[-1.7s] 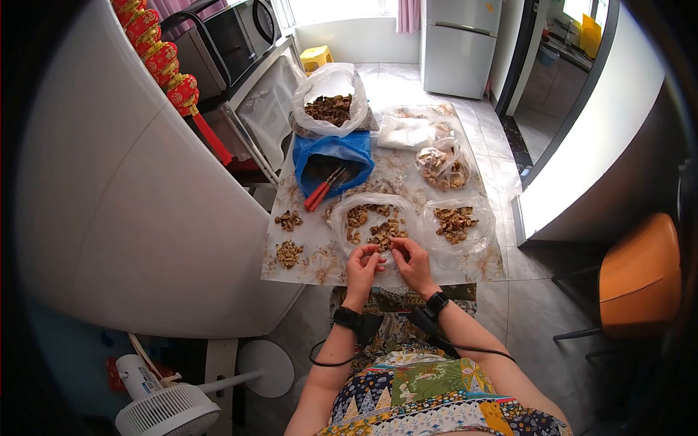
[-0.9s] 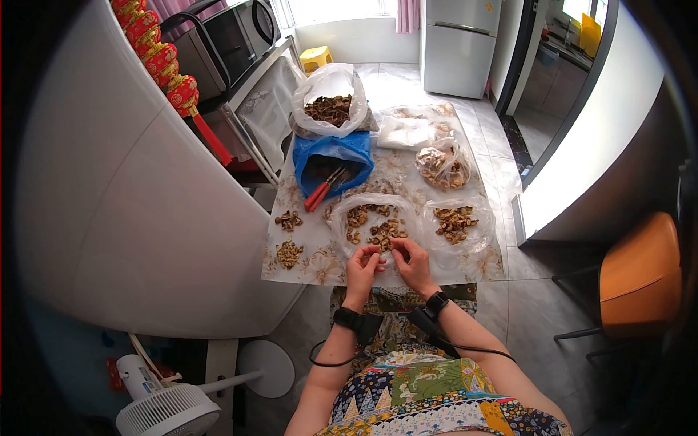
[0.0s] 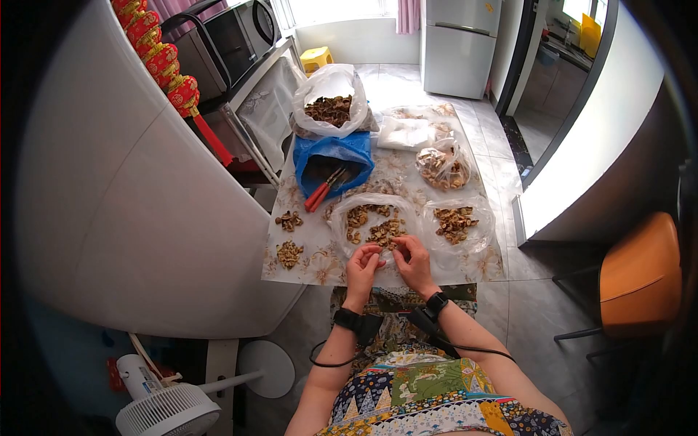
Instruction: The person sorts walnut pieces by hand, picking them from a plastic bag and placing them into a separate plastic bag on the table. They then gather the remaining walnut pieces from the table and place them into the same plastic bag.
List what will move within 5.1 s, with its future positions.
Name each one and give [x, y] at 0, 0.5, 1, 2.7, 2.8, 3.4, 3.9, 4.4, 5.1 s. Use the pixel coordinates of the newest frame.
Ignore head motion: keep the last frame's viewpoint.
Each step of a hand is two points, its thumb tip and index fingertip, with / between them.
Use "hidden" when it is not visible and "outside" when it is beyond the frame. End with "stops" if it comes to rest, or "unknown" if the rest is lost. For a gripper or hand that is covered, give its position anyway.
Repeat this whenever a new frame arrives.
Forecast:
left hand: [376, 254]/[377, 247] [376, 253]/[377, 247] [377, 253]/[377, 247] [376, 253]/[378, 248] [376, 253]/[377, 248] [376, 253]/[378, 248] [376, 253]/[377, 247] [383, 239]/[380, 226] [366, 228]/[367, 220]
right hand: [395, 251]/[394, 240] [394, 251]/[395, 242] [394, 251]/[395, 243] [398, 247]/[403, 226] [397, 247]/[405, 221] [396, 244]/[397, 225] [399, 243]/[398, 233] stops

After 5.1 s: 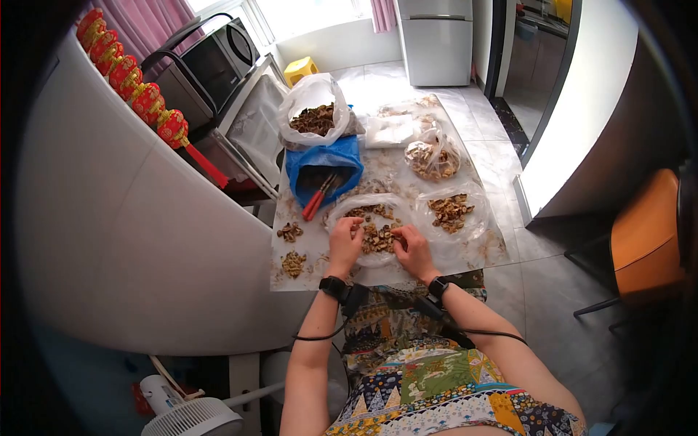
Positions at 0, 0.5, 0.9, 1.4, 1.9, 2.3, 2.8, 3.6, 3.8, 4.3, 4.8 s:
walnut piece: [363, 222] [373, 223] [386, 236] stops
left hand: [362, 229]/[362, 221] [371, 225]/[368, 222] [382, 239]/[383, 238] stops

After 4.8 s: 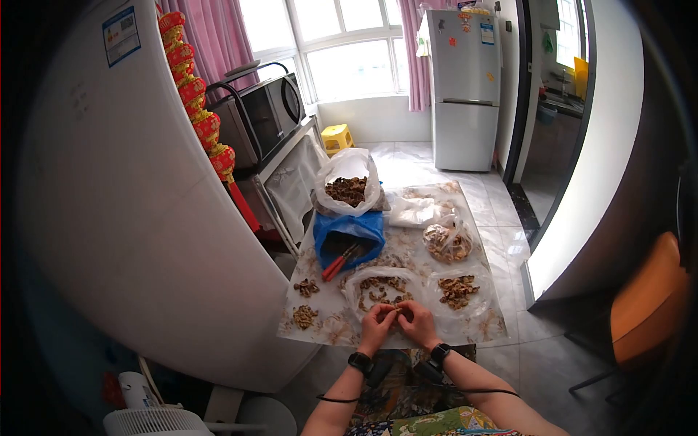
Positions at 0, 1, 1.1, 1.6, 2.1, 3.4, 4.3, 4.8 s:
walnut piece: [398, 308] [397, 309] [398, 307] [398, 309] [397, 309] [457, 288] hidden hidden
left hand: [394, 311]/[394, 308] [395, 312]/[394, 309] [394, 313]/[394, 309] [394, 312]/[393, 309] [394, 313]/[393, 310] [373, 302]/[373, 301] [386, 302]/[382, 287] [390, 299]/[386, 283]
right hand: [399, 315]/[399, 306] [400, 315]/[400, 306] [400, 316]/[400, 306] [399, 314]/[400, 305] [400, 316]/[400, 305] [455, 293]/[458, 283] [403, 314]/[403, 308] [404, 314]/[404, 309]

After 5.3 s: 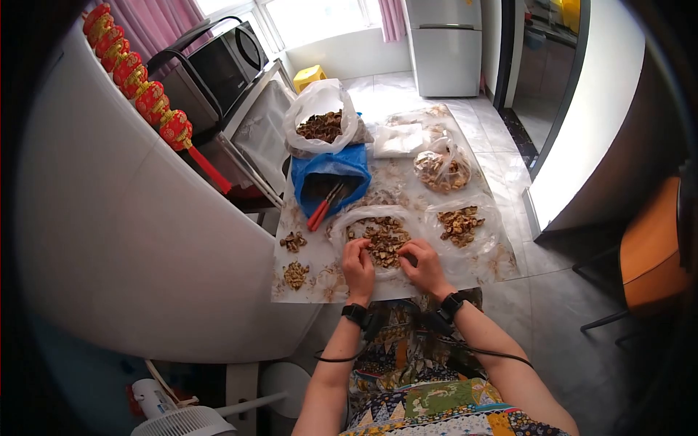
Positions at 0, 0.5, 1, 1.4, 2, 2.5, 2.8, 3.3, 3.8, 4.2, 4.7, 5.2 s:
walnut piece: hidden hidden hidden hidden [390, 256] [390, 256] [397, 256] [422, 241] [456, 225] hidden hidden hidden
left hand: [363, 251]/[367, 243] [359, 252]/[360, 246] [370, 252]/[367, 246] [372, 252]/[371, 249] [382, 255]/[383, 253] [385, 258]/[384, 253] [380, 254]/[378, 252] [376, 253]/[375, 250] [369, 253]/[367, 244] [370, 252]/[371, 243] [374, 253]/[377, 244] [374, 255]/[379, 243]
right hand: [402, 258]/[402, 253] [402, 258]/[402, 254] [403, 259]/[402, 255] [402, 259]/[402, 255] [397, 263]/[395, 252] [400, 261]/[401, 256] [402, 261]/[403, 255] [426, 245]/[427, 240] [451, 232]/[455, 225] [400, 259]/[396, 251] stops

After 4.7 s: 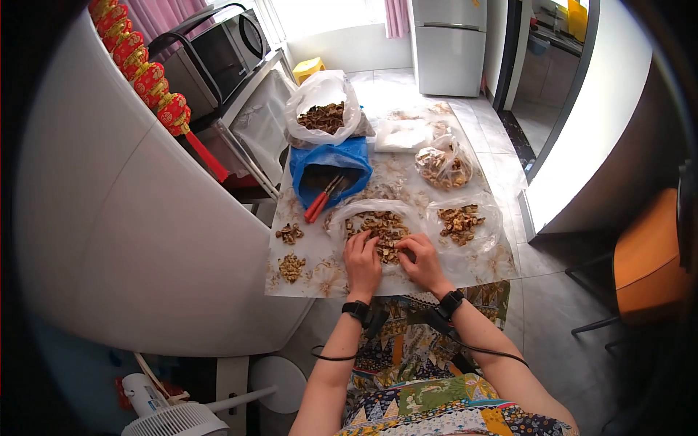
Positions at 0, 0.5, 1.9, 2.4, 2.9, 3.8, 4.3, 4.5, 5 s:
left hand: [373, 248]/[376, 239] [373, 249]/[378, 237] [386, 254]/[388, 247] stops

